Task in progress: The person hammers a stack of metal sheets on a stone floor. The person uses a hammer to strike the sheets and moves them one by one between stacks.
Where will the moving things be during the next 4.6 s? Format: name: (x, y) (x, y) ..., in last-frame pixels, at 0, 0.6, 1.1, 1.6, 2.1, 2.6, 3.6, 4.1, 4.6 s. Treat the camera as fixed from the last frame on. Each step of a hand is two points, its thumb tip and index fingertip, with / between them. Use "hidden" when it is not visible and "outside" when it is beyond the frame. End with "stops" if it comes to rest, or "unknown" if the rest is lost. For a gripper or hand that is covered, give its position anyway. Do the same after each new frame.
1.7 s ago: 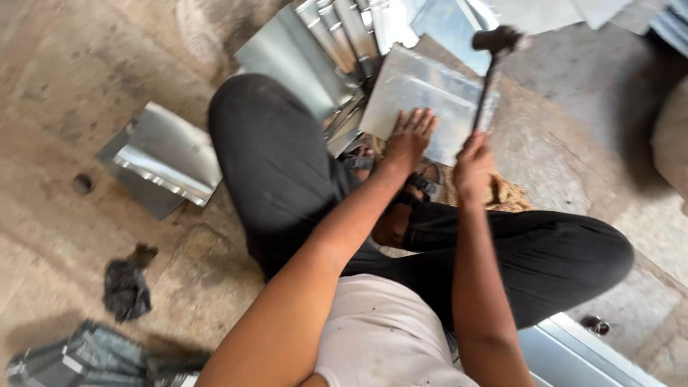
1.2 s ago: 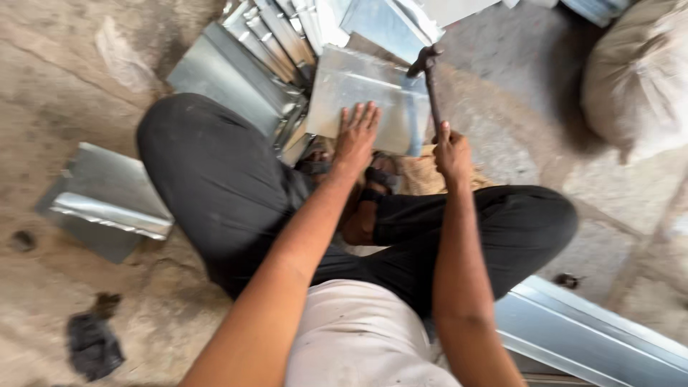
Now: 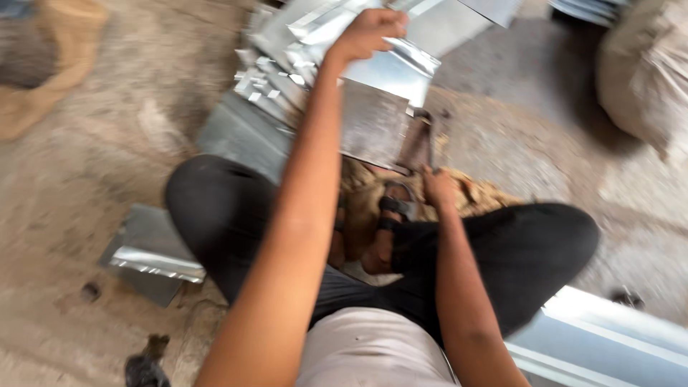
hammer: (428, 140) (435, 123) (433, 128) (431, 127) (442, 130) (458, 115) (387, 139) (463, 178) (488, 125)
metal sheet with folded edge: (245, 134) (237, 120) (263, 85) (352, 102) (386, 88) (361, 89) (332, 58) (325, 61) (323, 63)
left hand: (397, 29)/(403, 24) (307, 121)/(286, 120) (312, 89)/(292, 86) (385, 150)/(382, 139) (370, 131)/(354, 127) (333, 99)/(310, 91) (323, 74)/(306, 85) stops
right hand: (422, 173)/(434, 169) (420, 153)/(438, 161) (420, 155)/(428, 169) (427, 147)/(424, 167) (439, 148)/(435, 166) (447, 143)/(440, 157) (382, 162)/(384, 170) (430, 149)/(412, 148) (467, 147)/(443, 126)

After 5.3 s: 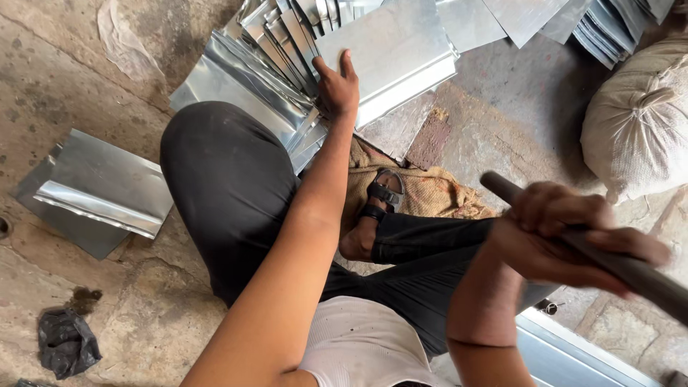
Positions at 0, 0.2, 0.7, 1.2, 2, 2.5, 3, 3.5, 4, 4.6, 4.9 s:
hammer: (629, 271) (418, 136) (602, 258) (666, 267) (600, 222) (687, 221) (535, 112) (439, 130) (616, 186) (671, 198) (460, 120)
metal sheet with folded edge: (387, 59) (387, 54) (382, 61) (376, 65) (369, 69) (366, 70) (362, 70) (367, 69) (361, 76) stops
left hand: (346, 52)/(326, 60) (346, 51)/(325, 59) (342, 54)/(317, 61) (335, 61)/(313, 69) (328, 61)/(307, 68) (324, 62)/(303, 66) (319, 64)/(296, 68) (325, 64)/(303, 69) (317, 64)/(299, 73) stops
right hand: (593, 272)/(578, 233) (415, 155)/(403, 166) (546, 207)/(525, 177) (634, 275)/(594, 236) (537, 211)/(530, 176) (664, 245)/(621, 204) (505, 165)/(484, 175) (438, 158)/(427, 177) (549, 177)/(531, 158) (625, 199)/(604, 159) (462, 148)/(445, 160)

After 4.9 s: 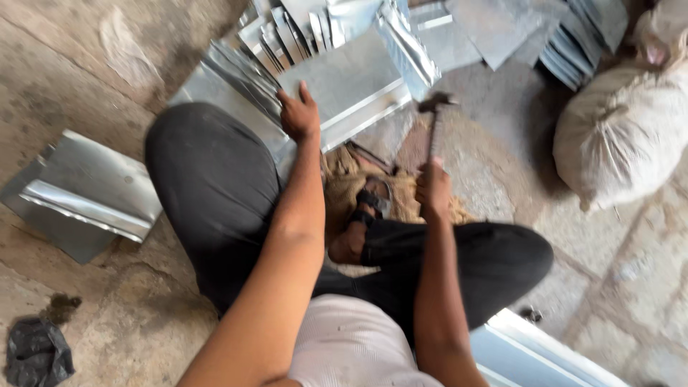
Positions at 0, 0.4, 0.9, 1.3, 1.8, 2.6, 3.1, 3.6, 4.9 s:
hammer: (435, 131) (416, 128) (414, 129) (564, 145) (458, 101) (532, 97) (427, 116) (420, 141) (410, 138)
metal sheet with folded edge: (344, 89) (343, 92) (338, 93) (344, 101) (343, 98) (344, 104) (346, 98) (347, 98) (343, 85)
left hand: (304, 80)/(282, 88) (305, 92)/(285, 102) (367, 97)/(373, 67) (369, 104)/(376, 78) (370, 100)/(374, 74) (367, 95)/(368, 70) (368, 93)/(367, 69) (368, 92)/(367, 71) (358, 97)/(359, 71)
right hand: (438, 157)/(424, 168) (417, 151)/(408, 163) (412, 156)/(403, 170) (523, 171)/(494, 161) (446, 145)/(434, 158) (502, 143)/(485, 142) (425, 154)/(415, 165) (416, 169)/(415, 173) (434, 157)/(417, 169)

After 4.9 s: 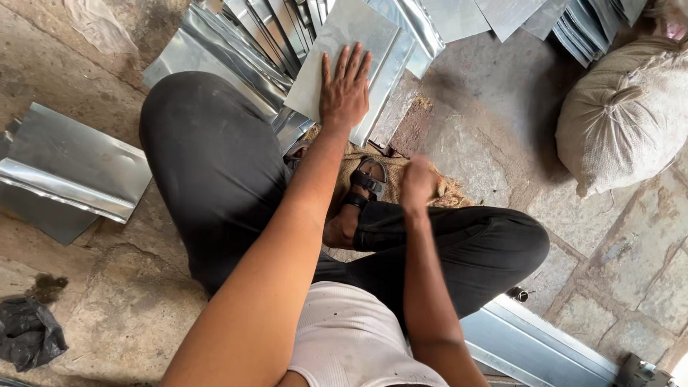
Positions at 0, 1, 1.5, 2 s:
hammer: (421, 134) (562, 176) (450, 126) (408, 168)
right hand: (446, 156)/(426, 167) (534, 192)/(511, 177) (449, 166)/(431, 178) (405, 182)/(401, 200)

